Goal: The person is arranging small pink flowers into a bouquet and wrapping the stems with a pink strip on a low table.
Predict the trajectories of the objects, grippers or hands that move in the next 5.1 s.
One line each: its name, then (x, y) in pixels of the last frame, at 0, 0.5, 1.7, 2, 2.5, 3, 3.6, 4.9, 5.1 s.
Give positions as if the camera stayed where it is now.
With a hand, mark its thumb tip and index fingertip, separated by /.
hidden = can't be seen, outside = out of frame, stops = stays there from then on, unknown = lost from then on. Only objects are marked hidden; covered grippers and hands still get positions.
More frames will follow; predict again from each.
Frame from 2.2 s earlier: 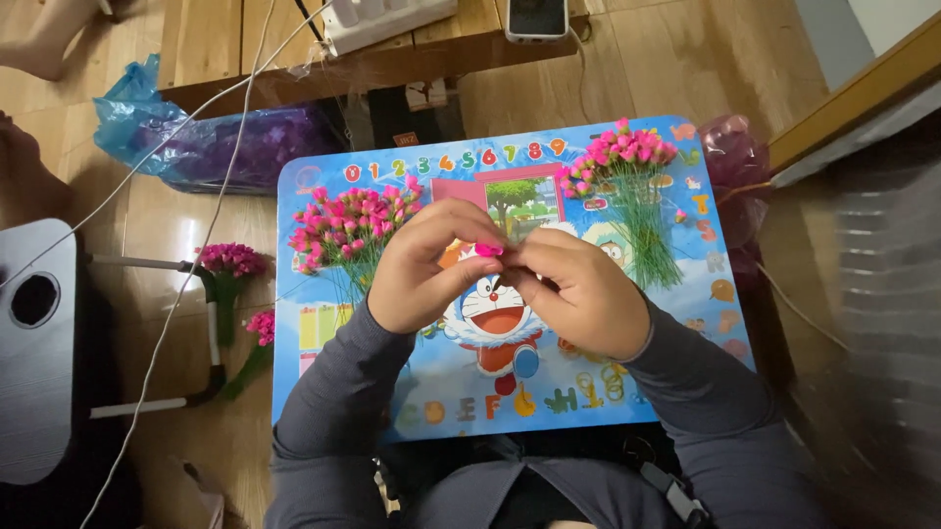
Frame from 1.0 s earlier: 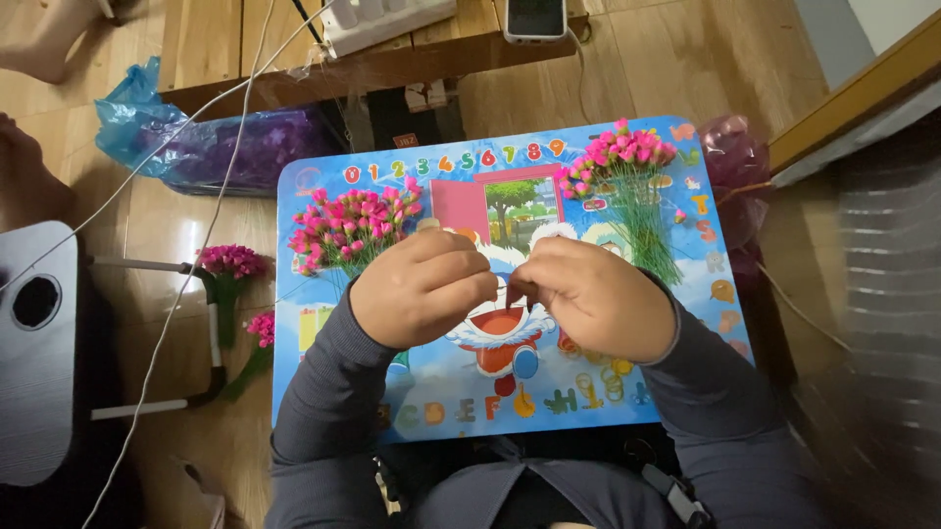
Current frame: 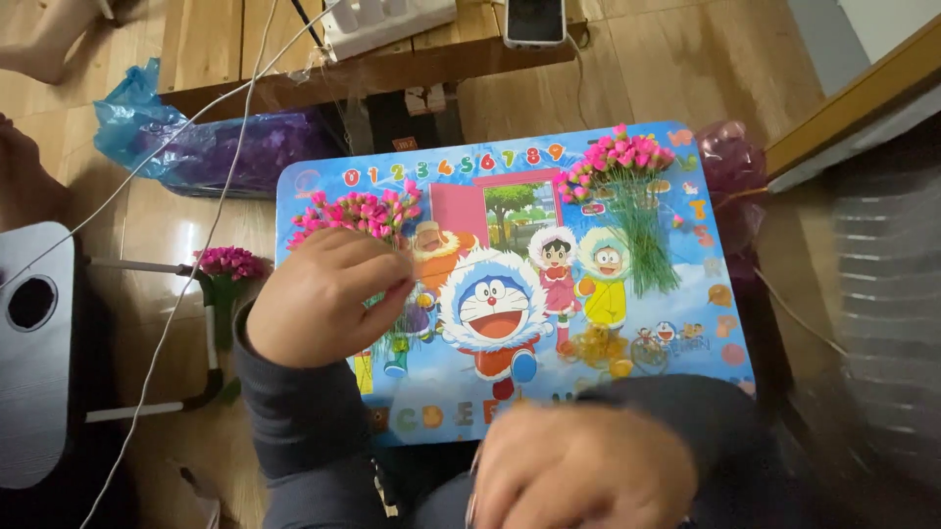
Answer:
small pink flower bud with thin green stem: hidden hidden (465, 272) (461, 270) (474, 222) hidden hidden (560, 236) (563, 236)
left hand: (407, 282)/(403, 282) (437, 309)/(433, 311) (468, 267)/(473, 274) (479, 268)/(484, 267) (493, 236)/(483, 235) (517, 262)/(522, 254) (510, 271)/(518, 269) (514, 279)/(522, 263) (501, 271)/(516, 250)
right hand: (582, 498)/(526, 496) outside (489, 266)/(488, 265) (499, 263)/(495, 264) (528, 245)/(519, 244) (533, 261)/(535, 251) (547, 258)/(535, 245) (541, 268)/(542, 210) (559, 249)/(548, 220)

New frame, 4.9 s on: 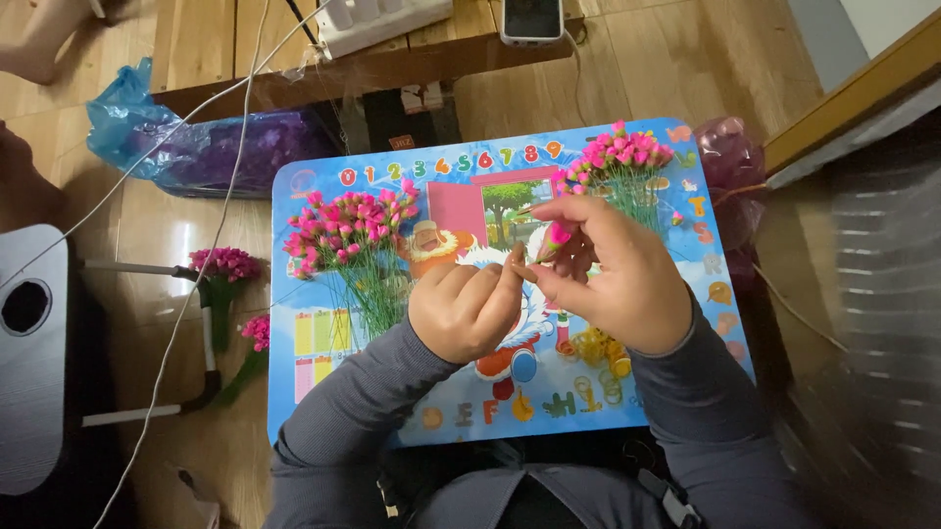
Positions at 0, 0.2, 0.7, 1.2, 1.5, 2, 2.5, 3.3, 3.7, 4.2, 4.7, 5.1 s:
small pink flower bud with thin green stem: (557, 235) (560, 235) (550, 254) (522, 266) (517, 265) (492, 253) (489, 242) (500, 242) (506, 241) (510, 240) (514, 238) (502, 241)
left hand: (512, 278)/(520, 262) (498, 270)/(513, 249) (503, 270)/(520, 260) (490, 272)/(508, 260) (490, 267)/(500, 254) (480, 258)/(484, 250) (482, 247)/(484, 241) (474, 266)/(484, 264) (465, 259)/(478, 254) (432, 265)/(450, 264) (455, 252)/(465, 242) (482, 256)/(487, 247)
right hand: (538, 268)/(539, 209) (556, 249)/(545, 219) (538, 269)/(535, 244) (531, 271)/(531, 253) (517, 272)/(520, 254) (488, 255)/(491, 240) (494, 255)/(497, 239) (513, 240)/(526, 257) (514, 251)/(508, 248) (500, 264)/(486, 258) (509, 253)/(512, 248) (506, 250)/(501, 246)

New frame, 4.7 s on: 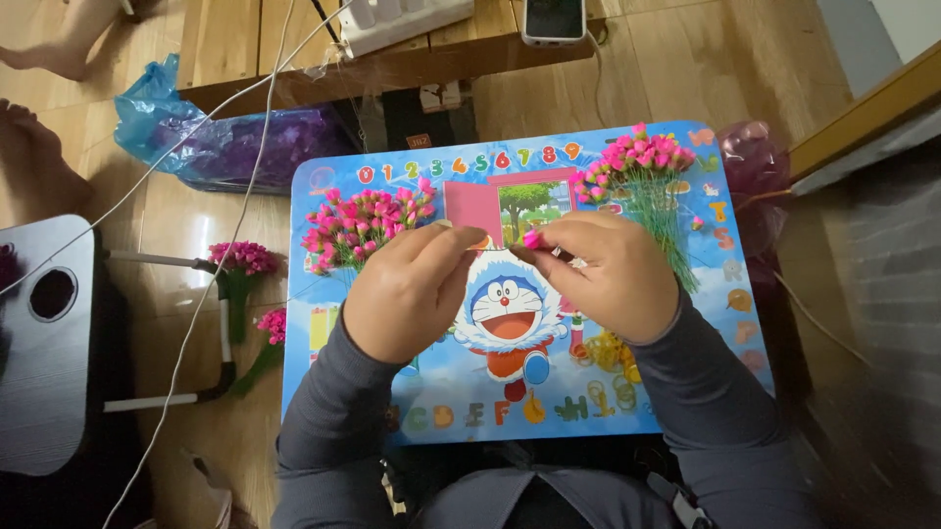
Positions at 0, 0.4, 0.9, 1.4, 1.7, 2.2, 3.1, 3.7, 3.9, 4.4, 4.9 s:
small pink flower bud with thin green stem: (532, 240) (519, 242) (514, 240) (508, 237) (508, 236) (521, 240) hidden hidden hidden hidden (552, 259)
left hand: (472, 252)/(482, 242) (499, 257)/(504, 247) (503, 257)/(501, 253) (497, 263)/(495, 256) (500, 259)/(499, 251) (507, 249)/(504, 248) (516, 279)/(506, 278) (508, 290)/(502, 287) (501, 279)/(508, 274) (498, 282)/(506, 281) (508, 276)/(511, 269)
right hand: (527, 255)/(529, 249) (523, 252)/(519, 248) (529, 264)/(525, 254) (513, 273)/(511, 252) (518, 281)/(504, 257) (554, 262)/(529, 222) (538, 279)/(525, 270) (538, 280)/(524, 280) (536, 278)/(528, 269) (534, 276)/(520, 276) (535, 263)/(522, 265)

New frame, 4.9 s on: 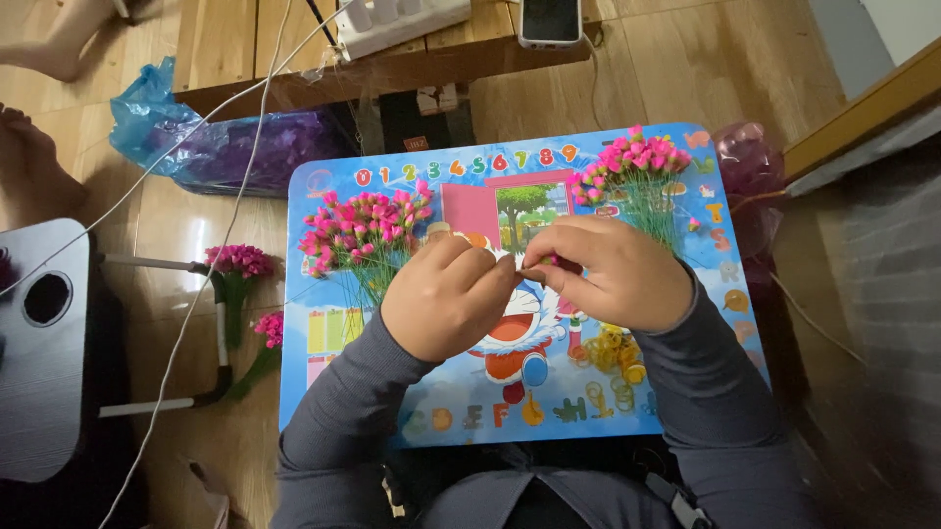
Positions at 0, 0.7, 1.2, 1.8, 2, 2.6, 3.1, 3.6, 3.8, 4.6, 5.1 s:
small pink flower bud with thin green stem: (550, 260) (563, 282) (570, 295) (570, 289) (559, 276) (563, 274) (556, 281) (563, 285) (566, 288) (567, 283) (566, 277)
left hand: (506, 278)/(509, 270) (532, 307)/(528, 311) (531, 324)/(534, 314) (525, 307)/(526, 289) (525, 308)/(525, 288) (523, 304)/(529, 288) (525, 306)/(528, 289) (529, 314)/(536, 306) (531, 322)/(540, 312) (533, 317)/(537, 305) (531, 309)/(533, 298)
right hand: (533, 265)/(520, 266) (553, 305)/(541, 292) (550, 304)/(547, 301) (543, 281)/(537, 273) (544, 275)/(540, 272) (547, 278)/(547, 285) (547, 265)/(544, 290) (548, 291)/(552, 304) (549, 298)/(556, 303) (540, 294)/(562, 294) (545, 289)/(562, 290)

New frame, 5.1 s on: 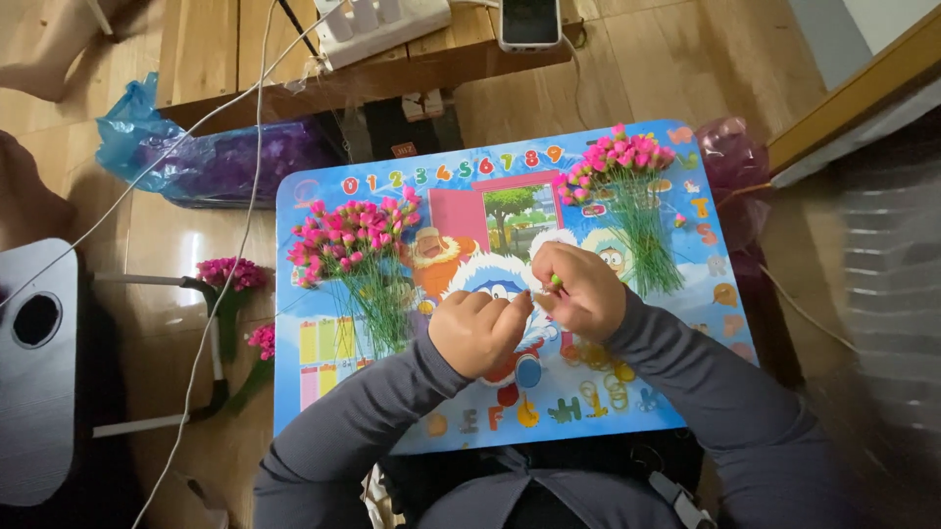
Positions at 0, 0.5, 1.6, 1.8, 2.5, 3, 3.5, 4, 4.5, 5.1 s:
small pink flower bud with thin green stem: (556, 279) (559, 286) (557, 275) (554, 270) (559, 279) (551, 263) (553, 271) (565, 258) stops
left hand: (522, 312)/(524, 301) (525, 323)/(528, 311) (515, 309)/(524, 293) (510, 306)/(523, 291) (501, 300)/(517, 279) (501, 300)/(511, 278) (502, 301)/(515, 281) (523, 299)/(519, 300) (524, 307)/(514, 314) (535, 296)/(536, 319)
right hand: (535, 292)/(552, 292) (536, 290)/(557, 295) (556, 275)/(553, 283) (550, 270)/(566, 289) (551, 261)/(556, 282) (561, 241)/(544, 282) (553, 260)/(560, 287) (567, 251)/(553, 272) (548, 273)/(543, 273) (541, 272)/(546, 268)

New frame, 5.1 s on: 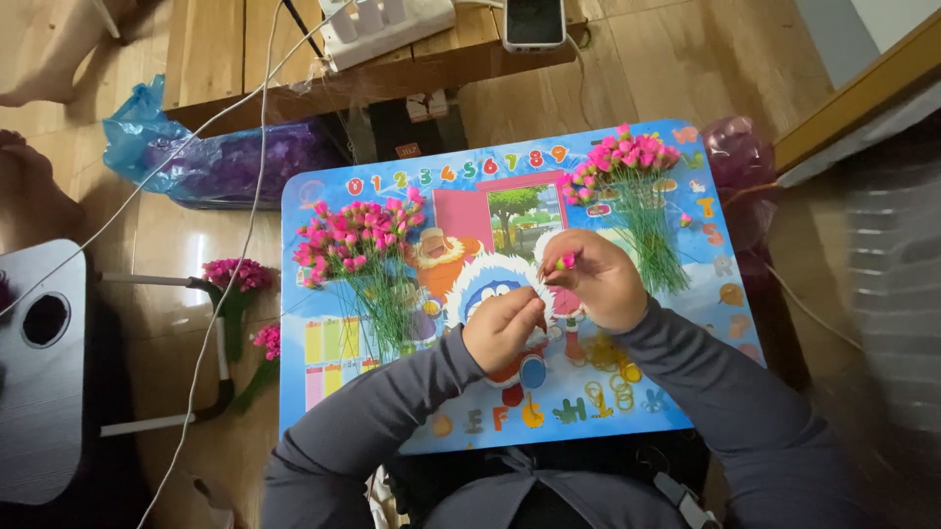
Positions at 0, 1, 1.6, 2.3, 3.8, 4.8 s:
small pink flower bud with thin green stem: (568, 262) (594, 214) (538, 232) hidden hidden hidden
left hand: (537, 298)/(538, 320) (573, 333)/(549, 352) (519, 264)/(511, 222) (535, 270)/(541, 261) (503, 275)/(515, 274) (518, 295)/(520, 295)
right hand: (542, 274)/(547, 270) (585, 223)/(578, 233) (555, 232)/(528, 252) (548, 257)/(549, 296) (551, 270)/(551, 297) (558, 289)/(562, 325)

